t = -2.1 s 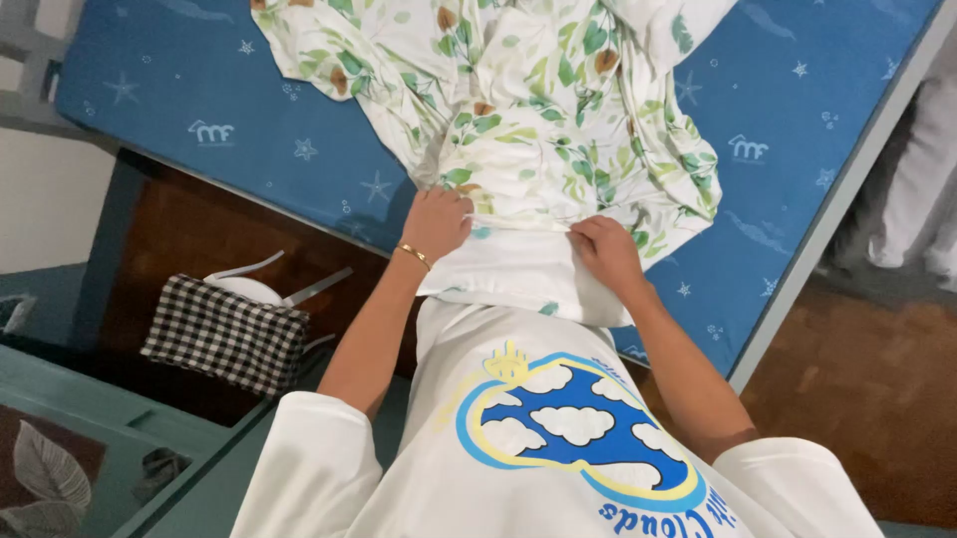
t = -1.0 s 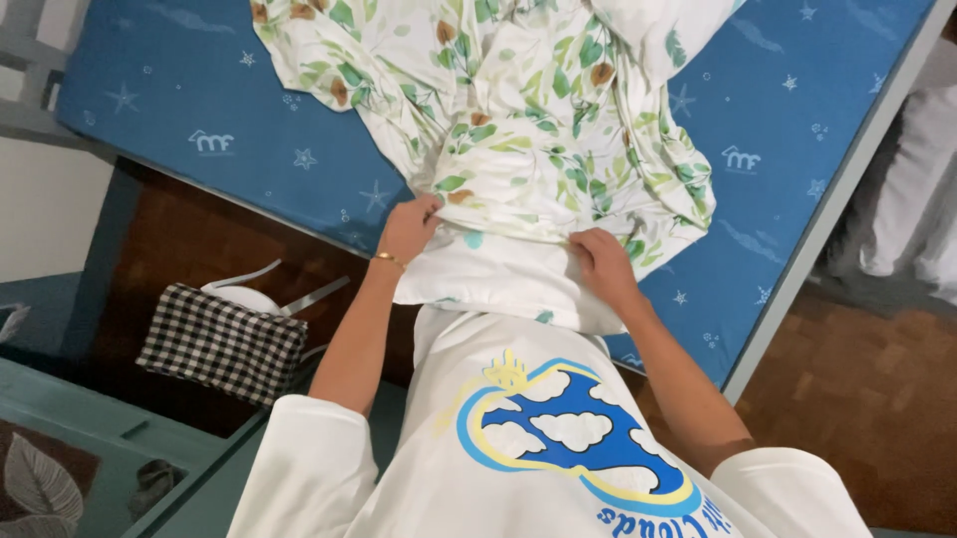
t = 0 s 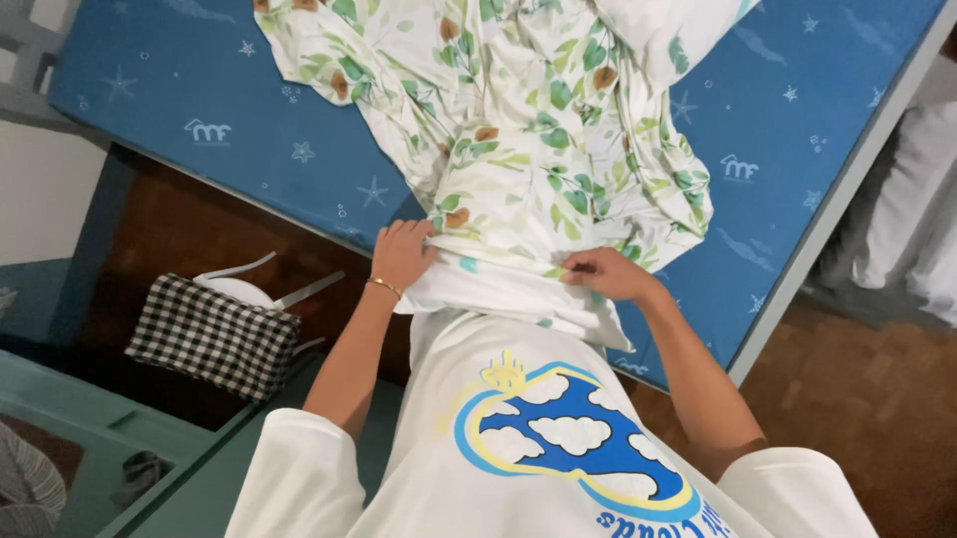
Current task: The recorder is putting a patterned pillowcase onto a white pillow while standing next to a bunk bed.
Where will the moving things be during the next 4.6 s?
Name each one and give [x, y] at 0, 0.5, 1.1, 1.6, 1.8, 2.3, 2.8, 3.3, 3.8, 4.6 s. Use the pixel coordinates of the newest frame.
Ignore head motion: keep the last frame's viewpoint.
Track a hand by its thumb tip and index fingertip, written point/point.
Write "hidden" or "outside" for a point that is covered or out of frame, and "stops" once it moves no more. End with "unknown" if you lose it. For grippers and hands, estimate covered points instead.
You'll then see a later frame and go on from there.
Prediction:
leaf-patterned pillowcase: [505, 202] [511, 189] [520, 169] [520, 162] [523, 150] [513, 88] [497, 139] [474, 156] [482, 166] [512, 174]
white pillow: [505, 293] [499, 281] [513, 262] [520, 259] [521, 250] [555, 214] [516, 266] [518, 292] [508, 299] [507, 294]
left hand: [432, 248]/[429, 236] [461, 243]/[457, 230] [453, 231]/[447, 221] [475, 205]/[487, 207] [475, 194]/[479, 188] [548, 125]/[550, 113] [516, 218]/[513, 210] [504, 261]/[508, 249] [503, 281]/[504, 272] [496, 269]/[493, 265]
right hand: [567, 279]/[564, 276] [523, 263]/[527, 245] [542, 223]/[540, 214] [542, 212]/[546, 208] [548, 203]/[551, 198] [596, 178]/[592, 157] [549, 244]/[555, 229] [535, 269]/[538, 268] [525, 286]/[526, 286] [514, 287]/[518, 265]

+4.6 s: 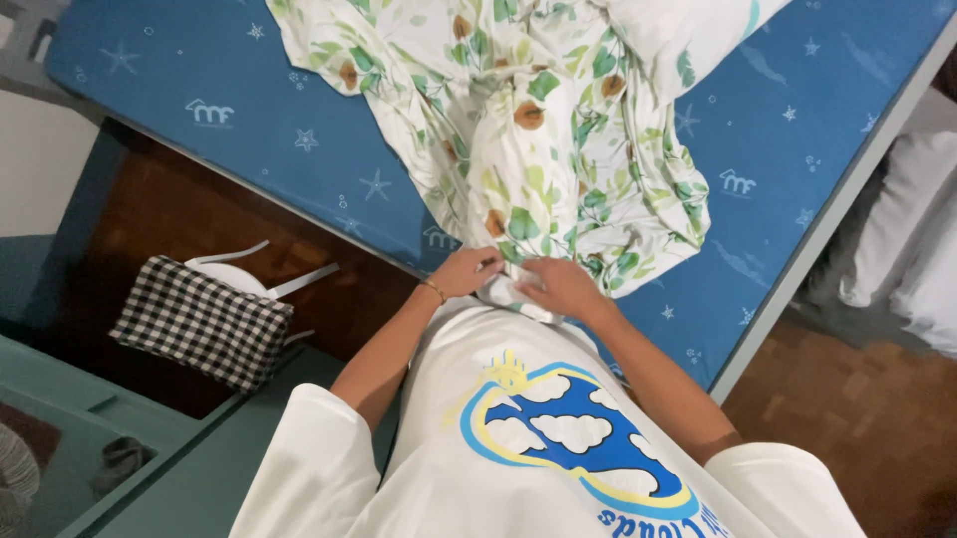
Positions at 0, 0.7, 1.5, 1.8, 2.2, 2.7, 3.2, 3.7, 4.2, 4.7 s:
leaf-patterned pillowcase: [523, 176] [560, 147] [540, 173] [533, 189] [529, 193] [532, 201] [520, 209] [538, 181] [538, 170] [528, 177]
white pillow: [511, 294] [538, 258] [539, 283] [510, 295] [523, 300] [521, 308] [474, 294] [502, 281] [513, 280] [505, 286]
left hand: [501, 269]/[497, 265] [497, 206]/[503, 182] [533, 203]/[538, 194] [516, 235]/[518, 227] [507, 281]/[507, 277] [511, 292]/[513, 287] [448, 234]/[445, 231] [482, 251]/[490, 241] [488, 228]/[491, 223] [463, 235]/[459, 236]
right hand: [519, 287]/[524, 266] [618, 194]/[618, 189] [612, 256]/[610, 242] [568, 289]/[565, 281] [576, 273]/[570, 266] [552, 293]/[551, 290] [533, 294]/[540, 299] [523, 269]/[529, 250] [532, 252]/[535, 241] [527, 252]/[530, 246]

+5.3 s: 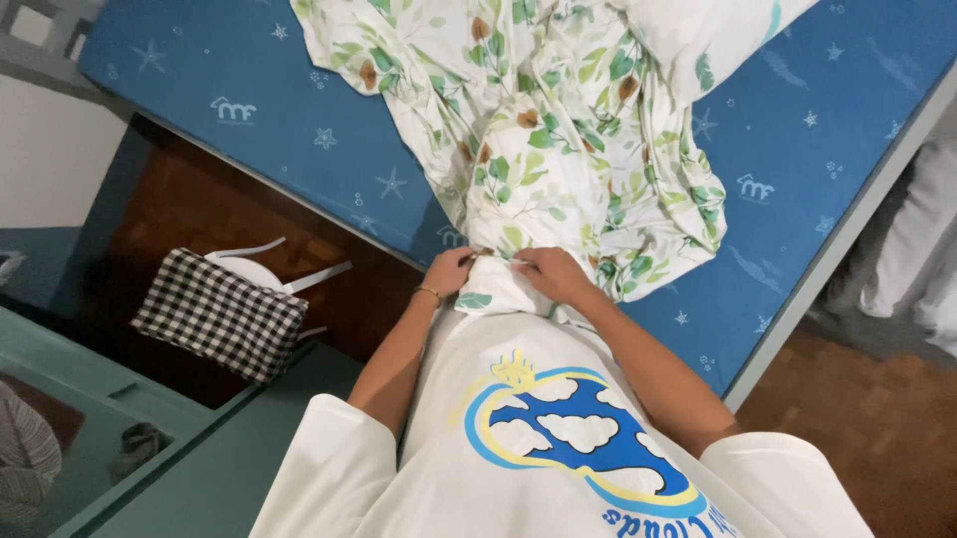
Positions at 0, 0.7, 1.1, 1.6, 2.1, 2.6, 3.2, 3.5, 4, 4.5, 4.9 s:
leaf-patterned pillowcase: [535, 185] [589, 133] [581, 162] [569, 170] [565, 180] [562, 180] [563, 188] [561, 186] [577, 171] [539, 176] [539, 190]
white pillow: [502, 290] [574, 250] [553, 289] [537, 304] [541, 314] [542, 315] [546, 321] [550, 315] [560, 288] [549, 306] [550, 308]
left hand: [474, 260]/[476, 253] [582, 195]/[589, 180] [548, 242]/[551, 234] [533, 248]/[538, 238] [533, 270]/[533, 264] [528, 282]/[527, 277] [547, 293]/[541, 289] [550, 288]/[548, 274] [513, 252]/[511, 248] [567, 234]/[565, 228] [524, 288]/[523, 265]
right hand: [519, 268]/[517, 259] [602, 228]/[605, 212] [594, 261]/[596, 242] [570, 273]/[566, 271] [575, 285]/[569, 281] [574, 286]/[569, 280] [556, 304]/[552, 284] [578, 282]/[570, 267] [623, 251]/[620, 238] [601, 291]/[604, 272] [612, 280]/[609, 269]

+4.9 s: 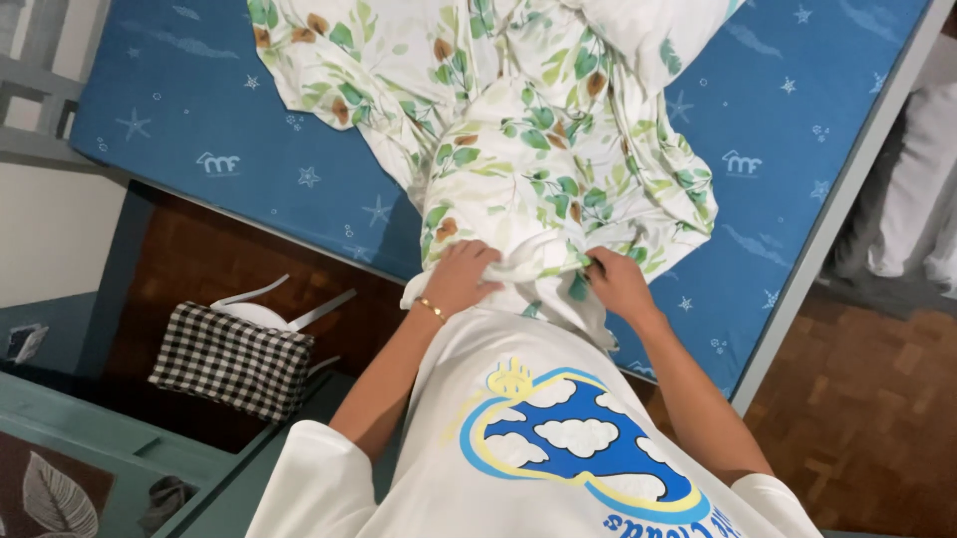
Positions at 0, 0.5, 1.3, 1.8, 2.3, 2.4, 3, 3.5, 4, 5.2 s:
leaf-patterned pillowcase: [505, 187] [506, 189] [505, 199] [501, 207] [507, 200] [506, 187] [486, 143] [487, 140] [504, 157] [497, 174]
white pillow: [531, 300] [527, 299] [502, 305] [497, 314] [511, 305] [510, 294] [505, 287] [514, 275] [525, 283] [528, 307]
left hand: [501, 284]/[498, 262] [478, 280]/[482, 265] [480, 284]/[479, 269] [469, 263]/[475, 260] [437, 251]/[438, 251] [438, 233]/[442, 231] [519, 217]/[511, 223] [513, 222]/[512, 211] [502, 245]/[499, 238] [510, 305]/[503, 304]
right hand: [590, 266]/[587, 255] [579, 274]/[570, 259] [561, 303]/[563, 301] [558, 308]/[565, 309] [560, 277]/[565, 269] [556, 270]/[565, 247] [543, 261]/[544, 238] [543, 242]/[543, 242] [542, 255]/[538, 228] [548, 270]/[535, 259]

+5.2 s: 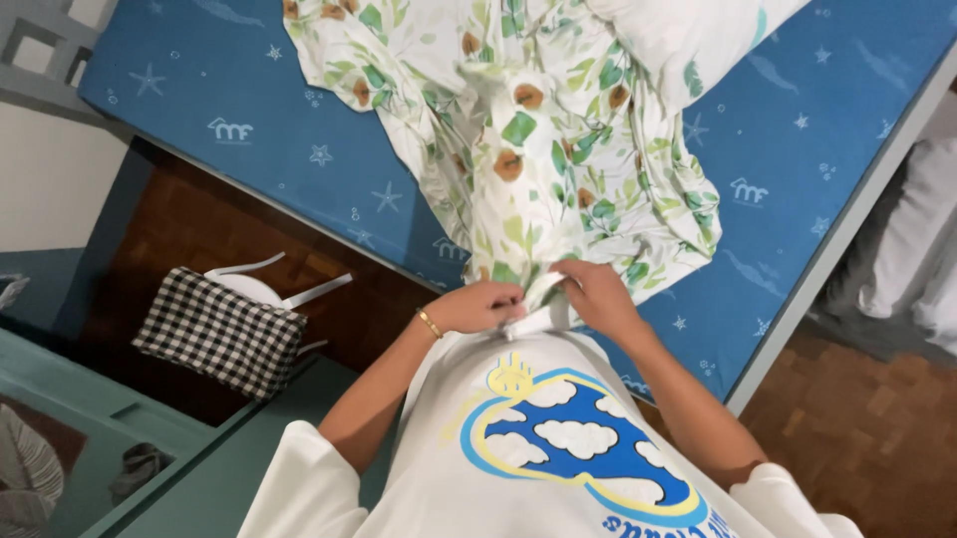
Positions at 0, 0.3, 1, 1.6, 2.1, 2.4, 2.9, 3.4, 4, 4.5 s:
white pillow: [538, 317] [504, 320] [513, 310] [507, 316] [509, 319] [507, 316] [507, 308] stops
left hand: [520, 313]/[512, 312] [513, 272]/[504, 273] [509, 243]/[503, 245] [511, 255]/[506, 256] [509, 285]/[504, 285] [510, 284]/[507, 284] [493, 265]/[487, 263] [496, 261]/[493, 256] [500, 250]/[500, 245] [500, 244]/[499, 242]
right hand: [562, 282]/[550, 270] [542, 305]/[534, 301] [546, 252]/[546, 249] [543, 270]/[539, 267] [540, 289]/[535, 286] [544, 282]/[536, 277] [549, 262]/[550, 259] [539, 262]/[539, 256] [545, 252]/[542, 244] [547, 254]/[544, 247]

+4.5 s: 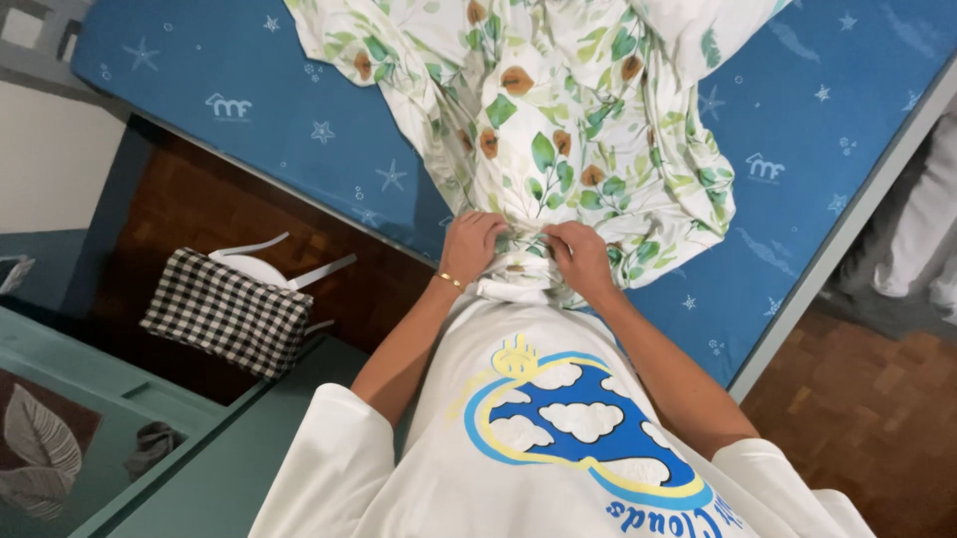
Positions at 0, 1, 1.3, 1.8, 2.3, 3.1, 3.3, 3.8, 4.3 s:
leaf-patterned pillowcase: [525, 157] [530, 168] [506, 167] [507, 156] [508, 134] [550, 169] [545, 166] [536, 181] [527, 175]
white pillow: [514, 290] [520, 297] [516, 299] [520, 293] [528, 257] [536, 279] [541, 277] [539, 295] [538, 294]
left hand: [503, 228]/[502, 225] [494, 266]/[498, 261] [498, 247]/[501, 243] [517, 265]/[518, 247] [527, 198]/[530, 187] [490, 204]/[481, 189] [518, 222]/[512, 203] [528, 240]/[528, 239] [531, 246]/[528, 247]
right hand: [551, 239]/[549, 231] [551, 257]/[546, 250] [549, 265]/[546, 262] [538, 256]/[535, 250] [576, 254]/[570, 223] [589, 207]/[588, 201] [566, 226]/[566, 220] [560, 263]/[558, 260] [564, 276]/[557, 272]

